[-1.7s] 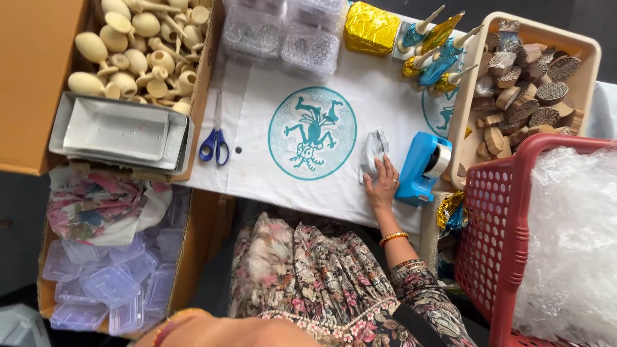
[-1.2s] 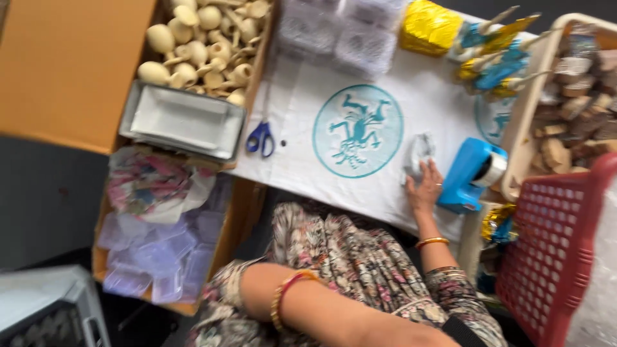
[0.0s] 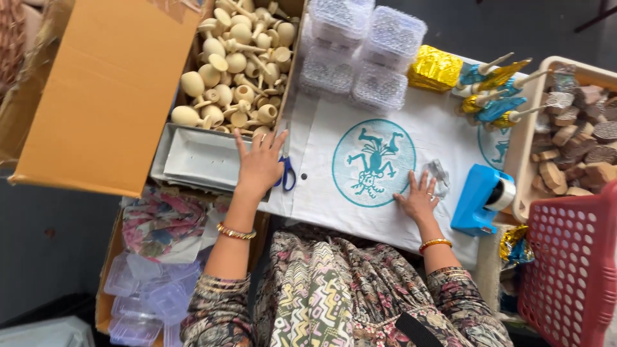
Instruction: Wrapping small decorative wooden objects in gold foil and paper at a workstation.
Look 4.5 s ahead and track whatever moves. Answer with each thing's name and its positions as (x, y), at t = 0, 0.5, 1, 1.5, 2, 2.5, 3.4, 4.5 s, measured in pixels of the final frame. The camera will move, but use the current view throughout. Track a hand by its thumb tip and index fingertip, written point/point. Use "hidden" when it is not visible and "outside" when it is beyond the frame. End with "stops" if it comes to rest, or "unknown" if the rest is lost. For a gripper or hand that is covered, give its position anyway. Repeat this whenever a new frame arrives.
egg-shaped wooden cup with round foot: hidden hidden hidden hidden hidden hidden (390, 168) (386, 212)
left hand: (283, 165)/(285, 134) (260, 137)/(253, 110) (255, 118)/(269, 99) (266, 119)/(263, 117) (256, 127)/(261, 115) (265, 124)/(267, 115) (323, 104)/(328, 95) (282, 74)/(282, 66)
right hand: (393, 195)/(411, 171) (390, 194)/(409, 168) (387, 195)/(405, 170) (391, 199)/(409, 175) (391, 200)/(409, 176) (392, 200)/(410, 175) (378, 171)/(384, 160) (385, 199)/(380, 199)

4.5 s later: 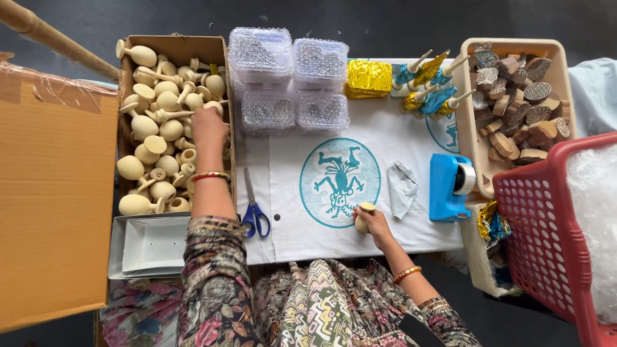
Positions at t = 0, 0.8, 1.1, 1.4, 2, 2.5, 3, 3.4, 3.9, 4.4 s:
egg-shaped wooden cup with round foot: (364, 217) (356, 192) (357, 188) (357, 190) (357, 192) (348, 200) stops
egg-shaped wooden cup with round foot: (213, 109) (334, 190) (332, 191) (329, 187) (320, 188) stops
shallow rectangular metal tray: (159, 245) (159, 245) (159, 245) (159, 245) (159, 245) (165, 259) (270, 204) (415, 153) (418, 131) (410, 128)
left hand: (219, 124)/(217, 117) (341, 200)/(333, 176) (337, 203)/(335, 184) (330, 203)/(327, 175) (206, 267)/(207, 250) (181, 280)/(195, 275) (286, 228)/(302, 218) (428, 180)/(439, 173) (403, 121)/(408, 107) (411, 113)/(408, 85)
right hand: (359, 209)/(355, 209) (354, 198)/(356, 187) (361, 196)/(361, 186) (361, 200)/(362, 185) (359, 194)/(361, 181) (332, 209)/(329, 202) (365, 211)/(364, 186) (428, 170)/(433, 153) (410, 149)/(437, 136) (429, 115)/(454, 96)

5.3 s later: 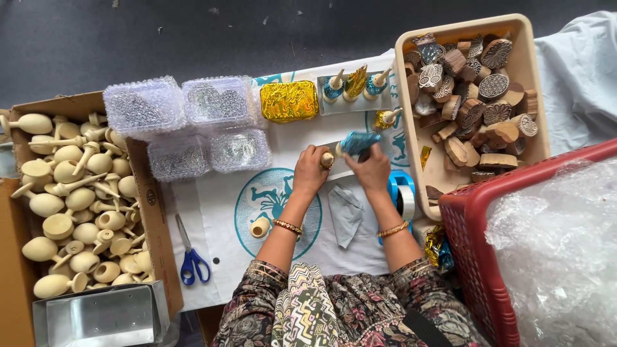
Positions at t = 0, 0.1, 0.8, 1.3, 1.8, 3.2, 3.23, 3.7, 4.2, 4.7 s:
shallow rectangular metal tray: (339, 166) (339, 166) (346, 165) (349, 163) (353, 165) (353, 165) (353, 165) (348, 161) (354, 157) (359, 143)
pointed piece wrapped in blue foil: (358, 145) (351, 156) (352, 174) stops
wooden spindle piece wrapped in gold foil: (385, 119) (385, 119) (385, 127) (382, 152) (373, 164) (371, 173) (371, 173) (378, 161) stops
left hand: (328, 170)/(327, 148) (328, 171)/(328, 150) (315, 179)/(301, 155) (314, 176)/(308, 152) (327, 169)/(320, 141) (329, 170)/(331, 142) (328, 171)/(329, 143) (319, 175)/(311, 153) (321, 167)/(316, 146) (329, 157)/(322, 139)
right hand: (344, 153)/(364, 149) (341, 163)/(358, 155) (375, 134)/(397, 113) (377, 154)/(387, 138) (367, 167)/(377, 145) (366, 169)/(368, 158) (368, 170)/(371, 161) (366, 166)/(374, 144) (374, 163)/(389, 137) (381, 155)/(396, 122)

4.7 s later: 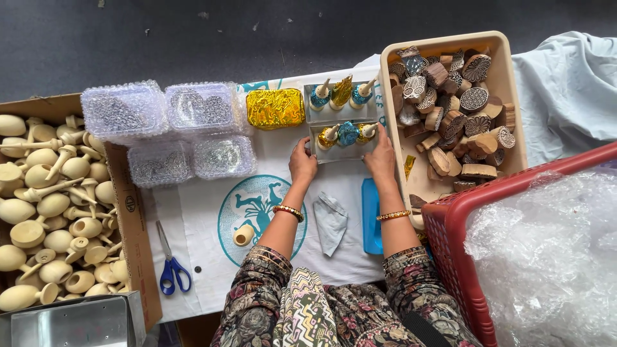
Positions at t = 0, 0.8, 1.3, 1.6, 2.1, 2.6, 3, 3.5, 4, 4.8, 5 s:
pointed piece wrapped in blue foil: (347, 133) (347, 133) (340, 119) (344, 126) (346, 139) (342, 131) stops
left hand: (315, 156)/(309, 138) (333, 148)/(330, 120) (325, 145)/(327, 126) (324, 146)/(328, 125) (326, 148)/(328, 126) (323, 145)/(326, 124) (319, 147)/(320, 120) (317, 159)/(304, 139) (312, 157)/(293, 134) (194, 245)/(175, 232) (221, 251)/(212, 237)
right hand: (366, 154)/(381, 122) (362, 142)/(379, 121) (338, 130)/(350, 108) (336, 131)/(346, 119) (342, 147)/(349, 127) (344, 136)/(348, 124) (364, 146)/(367, 133) (358, 149)/(375, 128) (368, 154)/(380, 140) (301, 222)/(289, 206) (284, 249)/(267, 229)

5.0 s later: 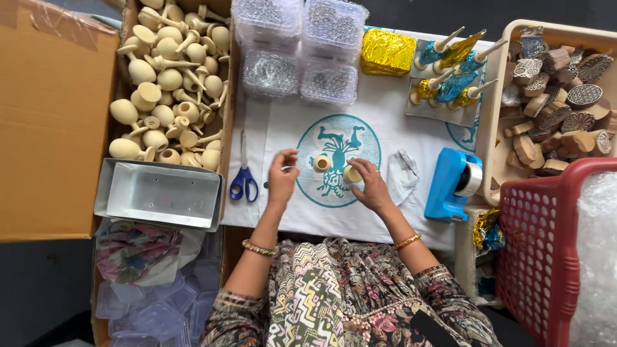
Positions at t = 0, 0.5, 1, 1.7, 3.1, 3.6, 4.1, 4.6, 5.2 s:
egg-shaped wooden cup with round foot: (353, 174) (354, 172) (354, 173) (358, 172) (348, 186) (345, 191) (354, 176) (361, 178) (379, 181)
small pale grey wiping cloth: (403, 174) (403, 174) (403, 174) (403, 174) (403, 174) (410, 169) (366, 162) (367, 201) (384, 184)
left hand: (297, 166)/(295, 149) (329, 176)/(334, 158) (328, 171)/(324, 155) (329, 166)/(324, 151) (354, 188)/(356, 182) (345, 183)/(348, 187) (366, 176)/(359, 174) (369, 172)/(367, 164) (378, 182)/(377, 160)
right hand: (354, 186)/(349, 160) (350, 178)/(353, 161) (348, 183)/(358, 159) (357, 176)/(360, 162) (352, 177)/(357, 175) (407, 181)/(409, 165) (373, 174)/(367, 161) (379, 169)/(368, 159) (395, 168)/(384, 152)

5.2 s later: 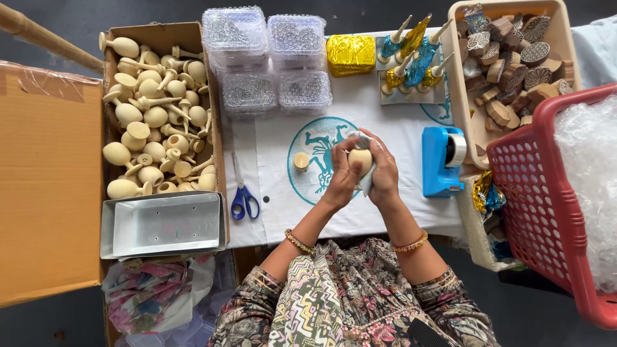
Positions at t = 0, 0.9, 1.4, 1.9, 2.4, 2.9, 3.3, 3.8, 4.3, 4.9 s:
egg-shaped wooden cup with round foot: (360, 159) (351, 164) (341, 158) (334, 159) (340, 161) (360, 145) (364, 146) (370, 147) stops
egg-shaped wooden cup with round foot: (301, 162) (301, 162) (301, 162) (301, 162) (301, 162) (312, 156) (318, 152) (340, 163) (342, 161) (309, 150)
small pale grey wiping cloth: (364, 159) (354, 145) (352, 150) (345, 172) (349, 180) (367, 146) (363, 149) (346, 150) (346, 162) (323, 172)
left hand: (358, 157)/(352, 139) (363, 168)/(353, 154) (343, 155)/(344, 145) (330, 144)/(332, 137) (340, 151)/(338, 139) (305, 168)/(309, 152) (309, 152)/(309, 155) (325, 157)/(329, 158) (338, 154)/(340, 145) (321, 150)/(310, 140)
right hand: (370, 142)/(357, 131) (369, 148)/(354, 141) (353, 154)/(345, 141) (338, 165)/(339, 150) (341, 167)/(347, 166) (356, 147)/(368, 145) (356, 143)/(364, 143) (350, 143)/(343, 145) (354, 143)/(342, 142) (324, 161)/(316, 151)

